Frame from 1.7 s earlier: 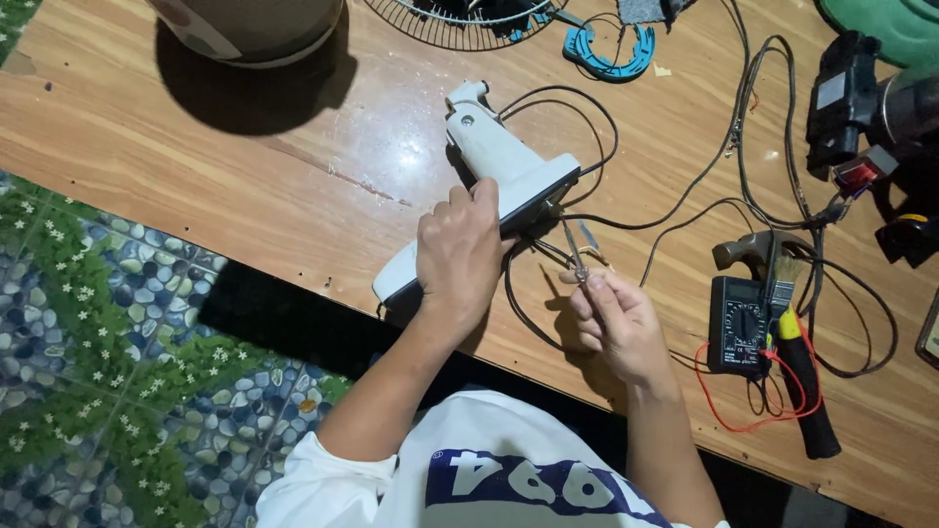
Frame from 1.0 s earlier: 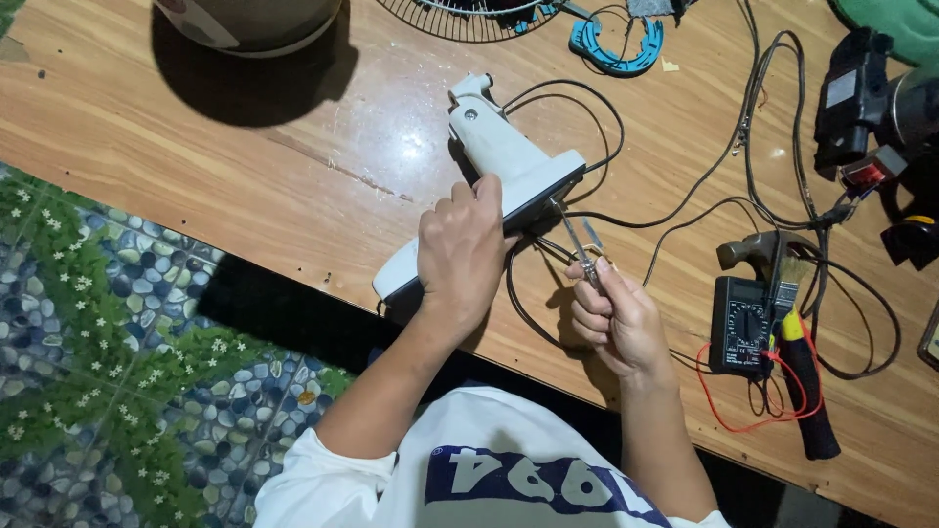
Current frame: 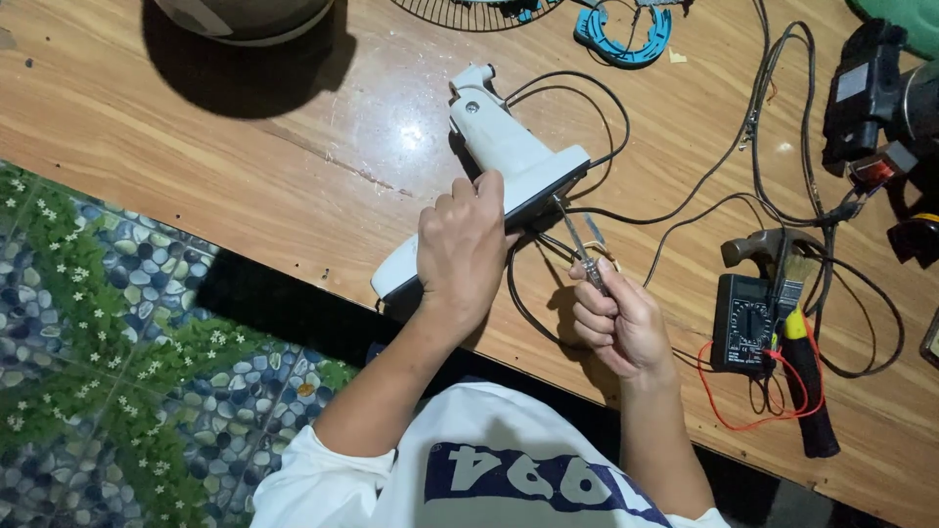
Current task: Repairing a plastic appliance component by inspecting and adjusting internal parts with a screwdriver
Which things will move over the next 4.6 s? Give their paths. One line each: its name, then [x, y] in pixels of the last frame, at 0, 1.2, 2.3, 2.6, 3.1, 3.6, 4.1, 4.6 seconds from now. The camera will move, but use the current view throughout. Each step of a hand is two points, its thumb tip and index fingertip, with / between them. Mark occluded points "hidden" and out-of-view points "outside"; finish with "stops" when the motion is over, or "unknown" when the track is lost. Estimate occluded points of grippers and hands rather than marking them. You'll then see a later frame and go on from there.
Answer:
clear-handled screwdriver: [588, 264] [600, 256] [605, 254] [608, 253] [603, 253] [595, 249] hidden hidden
right hand: [604, 264]/[571, 270] [600, 266]/[596, 242] [599, 260]/[613, 263] [603, 256]/[612, 249] [601, 255]/[612, 254] [612, 254]/[581, 224] [595, 255]/[578, 214] [590, 238]/[571, 208]

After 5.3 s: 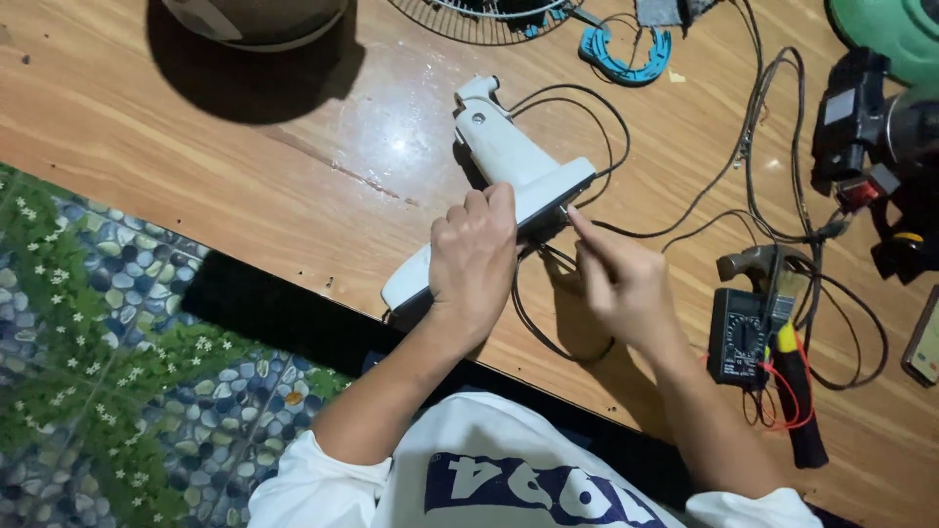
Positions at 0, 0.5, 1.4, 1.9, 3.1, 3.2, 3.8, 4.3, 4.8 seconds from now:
clear-handled screwdriver: hidden hidden [595, 288] [591, 237] [617, 267] [631, 260] [608, 270] [599, 267] [600, 268]
right hand: [584, 248]/[567, 213] [596, 251]/[568, 214] [576, 247]/[548, 253] [577, 253]/[571, 219] [608, 283]/[593, 248] [628, 278]/[614, 257] [613, 279]/[588, 261] [611, 272]/[579, 261] [612, 271]/[578, 260]

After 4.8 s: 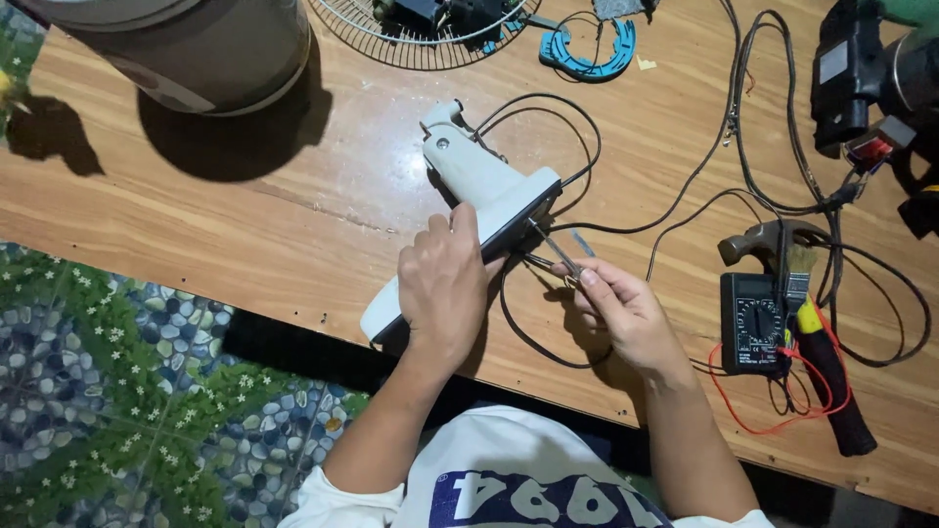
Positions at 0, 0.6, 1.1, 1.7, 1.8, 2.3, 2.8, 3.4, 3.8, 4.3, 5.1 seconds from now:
right hand: [586, 274]/[552, 267] [587, 273]/[554, 268] [588, 269]/[556, 266] [595, 270]/[559, 268] [595, 270]/[560, 268] [584, 270]/[565, 253] [594, 267]/[594, 258] [588, 270]/[603, 273] [589, 274]/[601, 279] [587, 276]/[600, 274] [582, 281]/[603, 268]

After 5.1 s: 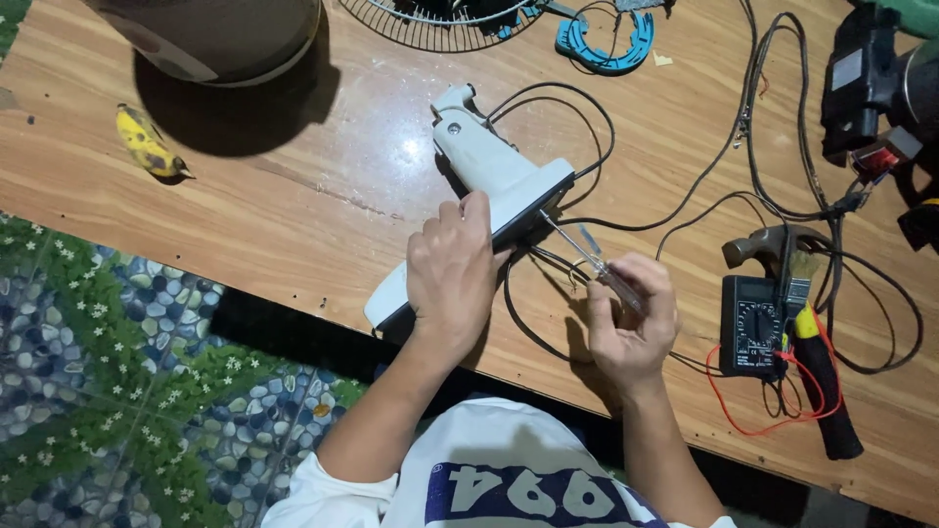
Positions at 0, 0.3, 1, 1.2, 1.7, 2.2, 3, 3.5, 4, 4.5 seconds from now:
clear-handled screwdriver: [602, 268] [601, 270] [595, 276] [587, 224] stops
right hand: [594, 276]/[617, 263] [595, 276]/[602, 282] [567, 230]/[548, 225] [543, 214]/[535, 222] [546, 222]/[540, 230] [547, 228]/[542, 229] [540, 224]/[538, 220] [537, 221]/[543, 217] [549, 219]/[539, 221] [547, 224]/[546, 225]

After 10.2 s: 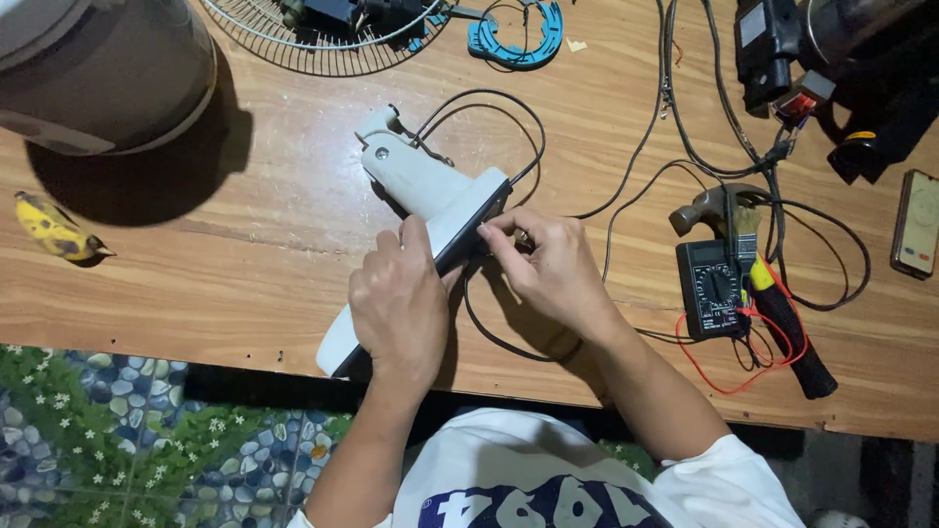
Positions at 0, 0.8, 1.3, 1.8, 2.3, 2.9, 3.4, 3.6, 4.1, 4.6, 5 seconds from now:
clear-handled screwdriver: [522, 241] [523, 235] [522, 238] [586, 201] [694, 117] [697, 108] [697, 107] [696, 108] [694, 95] [702, 97] [712, 103]
right hand: [488, 229]/[486, 232] [485, 244]/[484, 239] [490, 233]/[480, 241] [545, 215]/[543, 207] [678, 125]/[677, 127] [674, 109]/[673, 107] [676, 107]/[672, 106] [672, 108]/[670, 107] [673, 90]/[667, 84] [682, 91]/[675, 92] [686, 98]/[685, 95]

